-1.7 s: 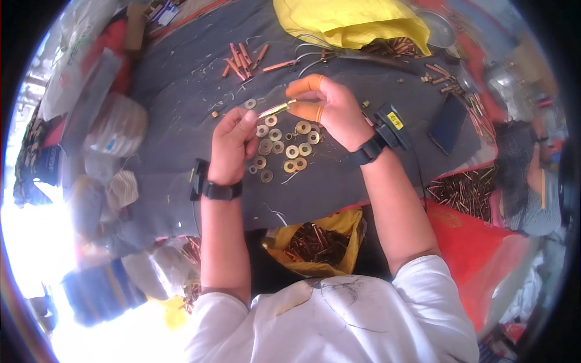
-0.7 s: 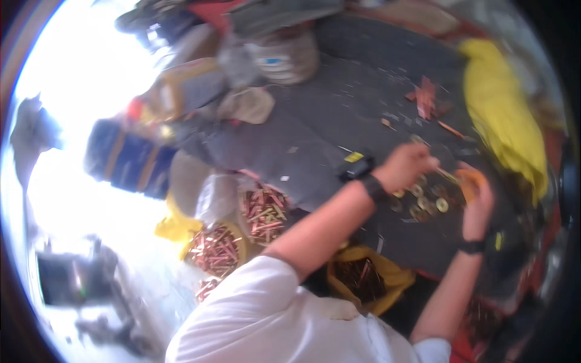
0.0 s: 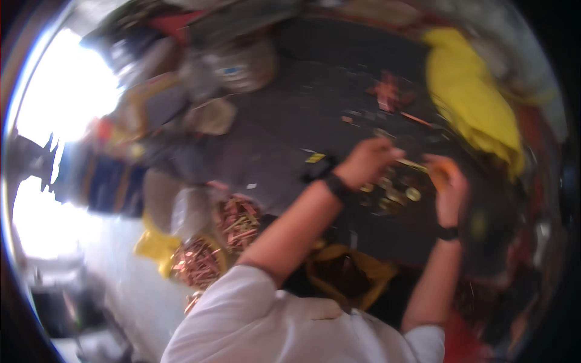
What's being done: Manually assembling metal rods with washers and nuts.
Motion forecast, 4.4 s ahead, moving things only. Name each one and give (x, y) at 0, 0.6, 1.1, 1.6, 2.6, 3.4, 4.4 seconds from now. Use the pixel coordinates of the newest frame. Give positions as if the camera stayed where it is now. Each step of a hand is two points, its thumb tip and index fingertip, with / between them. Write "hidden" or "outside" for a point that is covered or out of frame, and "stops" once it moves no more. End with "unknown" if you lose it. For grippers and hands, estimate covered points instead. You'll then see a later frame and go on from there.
brass anchor bolt with nut: (411, 164) (411, 190) hidden hidden hidden hidden hidden
left hand: (401, 152)/(393, 162) (401, 187)/(397, 189) (376, 160)/(371, 152) (280, 178)/(279, 175) (232, 210)/(218, 202) (235, 217)/(224, 211) (233, 210)/(223, 198)
right hand: (430, 169)/(429, 160) (428, 163)/(428, 162) (408, 178)/(410, 160) (403, 174)/(403, 166) (403, 173)/(403, 161) (399, 173)/(398, 162) (396, 178)/(398, 167)

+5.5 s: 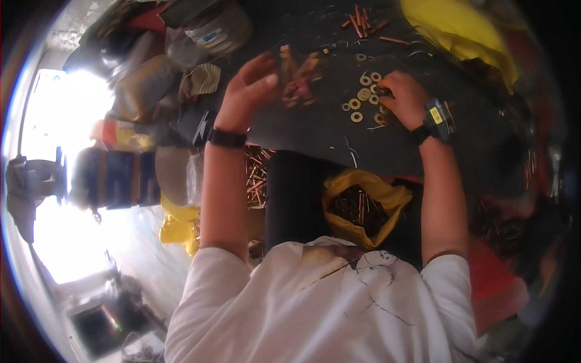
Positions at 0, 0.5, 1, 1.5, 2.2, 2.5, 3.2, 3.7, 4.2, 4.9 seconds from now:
handful of copper-coloured anchor bolts: (299, 77) (340, 60) stops
small bunch of brass anchor bolts: hidden hidden hidden hidden (255, 170) (251, 175) (219, 167) (315, 59) hidden hidden
brass anchor bolt with nut: hidden hidden hidden hidden hidden hidden hidden hidden (328, 49) (380, 68)
left hand: (273, 85)/(271, 69) (255, 180)/(242, 169) (273, 187)/(254, 162) (273, 186)/(254, 161) (265, 182)/(249, 164) (260, 186)/(247, 167) (223, 180)/(225, 169) (306, 71)/(306, 63) (308, 42)/(309, 38) (365, 59)/(366, 71)
right hand: (385, 98)/(384, 86) (391, 95)/(388, 84) (395, 94)/(392, 82) (399, 93)/(394, 81) (394, 94)/(391, 82) (395, 94)/(392, 81) (393, 97)/(392, 84) (387, 102)/(386, 88) (392, 105)/(391, 93) (396, 70)/(398, 57)

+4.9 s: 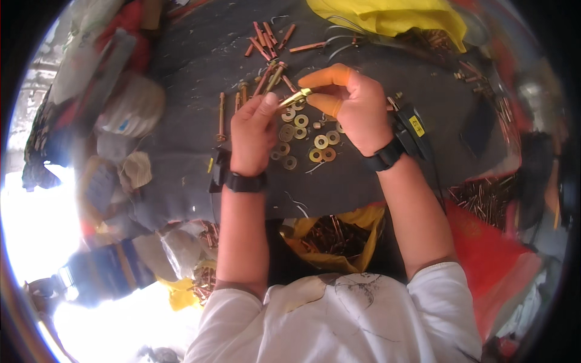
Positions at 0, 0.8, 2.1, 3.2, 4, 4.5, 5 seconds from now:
brass anchor bolt with nut: (290, 100) (295, 107) (319, 97) hidden hidden hidden hidden
brass anchor bolt with nut: hidden hidden hidden hidden (302, 124) (311, 124) (330, 129)
left hand: (271, 96)/(278, 107) (289, 104)/(288, 117) (312, 102)/(302, 112) (282, 122)/(282, 123) (290, 121)/(290, 128) (295, 124)/(297, 128) (318, 126)/(318, 131)
right hand: (308, 97)/(305, 79) (321, 94)/(325, 89) (337, 90)/(333, 82) (318, 128)/(323, 118) (321, 127)/(326, 119) (322, 128)/(331, 117) (343, 128)/(352, 115)

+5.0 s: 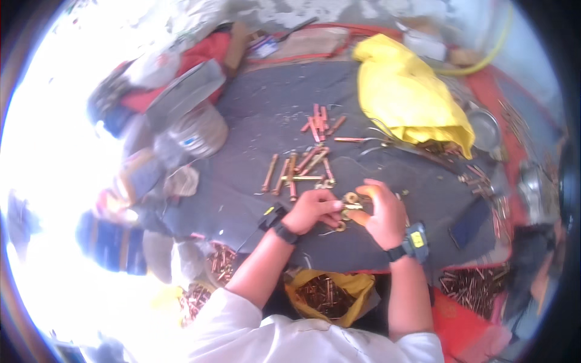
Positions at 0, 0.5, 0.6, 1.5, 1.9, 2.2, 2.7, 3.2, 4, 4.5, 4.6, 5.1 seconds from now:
brass anchor bolt with nut: (348, 207) (332, 199) (337, 200) (330, 199) (331, 199) (331, 199) (330, 194) (329, 193) hidden hidden hidden hidden
brass anchor bolt with nut: (304, 178) hidden hidden hidden hidden hidden hidden hidden (311, 177) (302, 173) (308, 177) (334, 174)
left hand: (340, 203)/(339, 207) (322, 196)/(322, 200) (326, 197)/(325, 200) (319, 193)/(320, 197) (320, 191)/(319, 195) (321, 192)/(321, 196) (319, 185)/(320, 191) (318, 187)/(320, 188) (301, 183)/(302, 168) (293, 174)/(292, 165) (304, 177)/(302, 170) (315, 180)/(320, 164)
right hand: (357, 208)/(366, 201) (341, 206)/(351, 198) (344, 210)/(356, 203) (342, 203)/(354, 198) (345, 201)/(350, 199) (337, 201)/(348, 198) (336, 195)/(348, 189) (340, 196)/(349, 190) (361, 201)/(359, 193) (336, 193)/(343, 181) (331, 194)/(341, 180) (333, 181)/(338, 173)

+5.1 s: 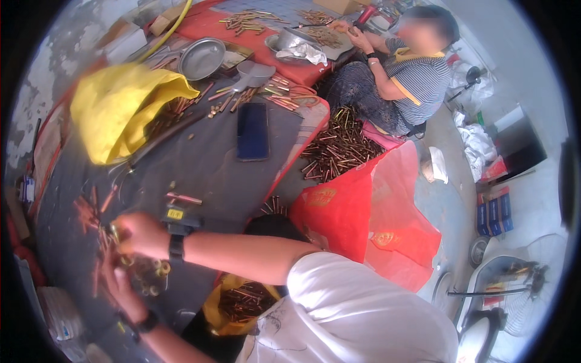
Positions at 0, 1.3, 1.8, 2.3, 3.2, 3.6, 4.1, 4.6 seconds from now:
brass anchor bolt with nut: (115, 245) (129, 256) (134, 239) (133, 238) (130, 248) stops
left hand: (114, 265)/(108, 246) (131, 253)/(133, 252) (133, 244)/(135, 246) (131, 246)/(133, 247) (127, 255)/(131, 256) stops
right hand: (123, 249)/(120, 238) (137, 234)/(131, 226) (139, 221)/(134, 215) (141, 219)/(138, 215) (135, 241)/(134, 231) (127, 237)/(132, 230) (136, 243)/(128, 235) (133, 240)/(135, 232)

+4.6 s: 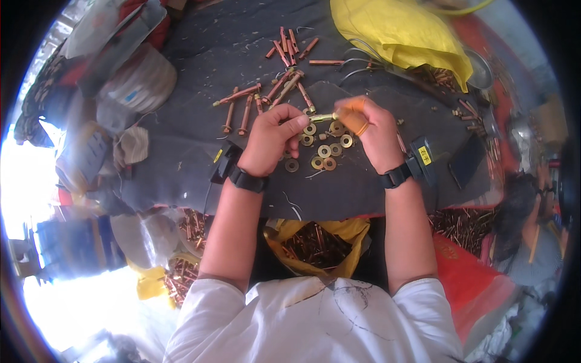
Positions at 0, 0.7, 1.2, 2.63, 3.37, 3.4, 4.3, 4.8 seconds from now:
copper-coloured anchor bolt with nut: hidden hidden hidden (313, 113) (323, 106) (326, 105) (302, 107) (297, 107)
left hand: (305, 118)/(305, 123) (304, 116)/(303, 125) (300, 112)/(304, 125) (315, 111)/(305, 97) (304, 104)/(306, 114) (304, 106)/(307, 115) (281, 102)/(285, 109) (278, 105)/(279, 110)
right hand: (335, 116)/(339, 112) (334, 119)/(338, 106) (336, 116)/(341, 114) (317, 121)/(320, 108) (347, 101)/(346, 93) (347, 102)/(347, 95) (320, 104)/(328, 105) (320, 114)/(326, 100)

